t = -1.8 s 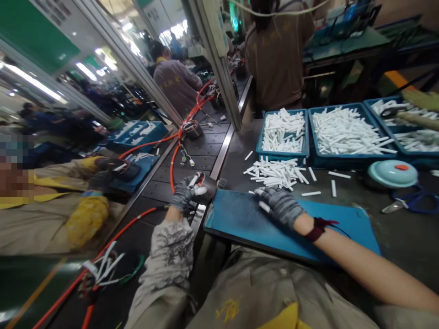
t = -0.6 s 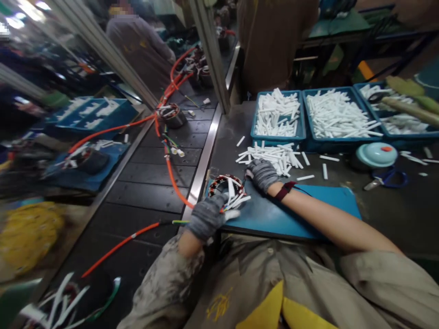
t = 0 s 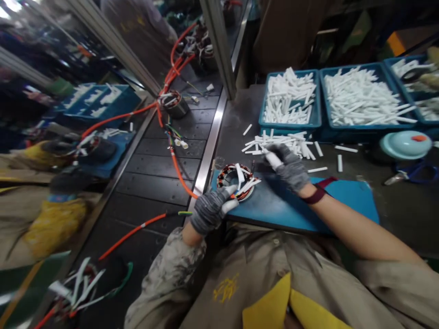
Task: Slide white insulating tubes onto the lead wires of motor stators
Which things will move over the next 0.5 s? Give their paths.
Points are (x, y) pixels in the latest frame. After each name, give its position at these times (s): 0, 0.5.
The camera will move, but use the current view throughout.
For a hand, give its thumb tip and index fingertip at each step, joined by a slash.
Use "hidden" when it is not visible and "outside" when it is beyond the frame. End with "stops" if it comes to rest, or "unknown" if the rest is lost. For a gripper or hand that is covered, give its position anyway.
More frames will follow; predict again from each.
white insulating tube: (268, 154) (266, 183)
right hand: (264, 156)/(260, 153) (260, 189)/(256, 181)

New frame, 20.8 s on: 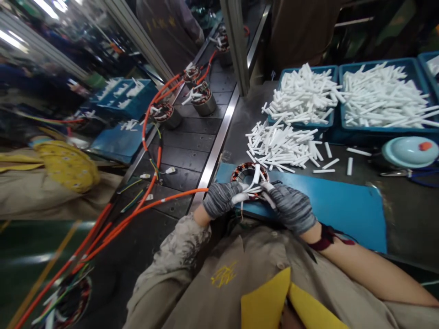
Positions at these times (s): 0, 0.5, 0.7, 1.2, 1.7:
right hand: (269, 192)/(263, 183) (279, 186)/(273, 180) (273, 180)/(268, 186) (295, 167)/(290, 157) (317, 170)/(315, 169)

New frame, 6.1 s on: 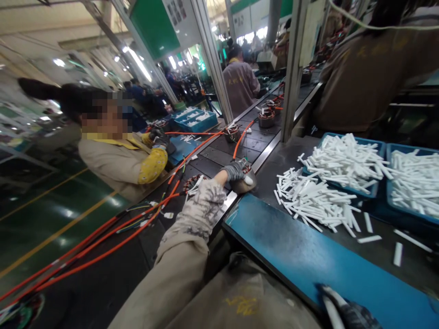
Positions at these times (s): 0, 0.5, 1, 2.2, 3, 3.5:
copper-wound motor stator with orange cable: hidden (261, 217) (265, 218) (274, 219) stops
white insulating tube: hidden hidden hidden hidden (315, 245) (328, 259)

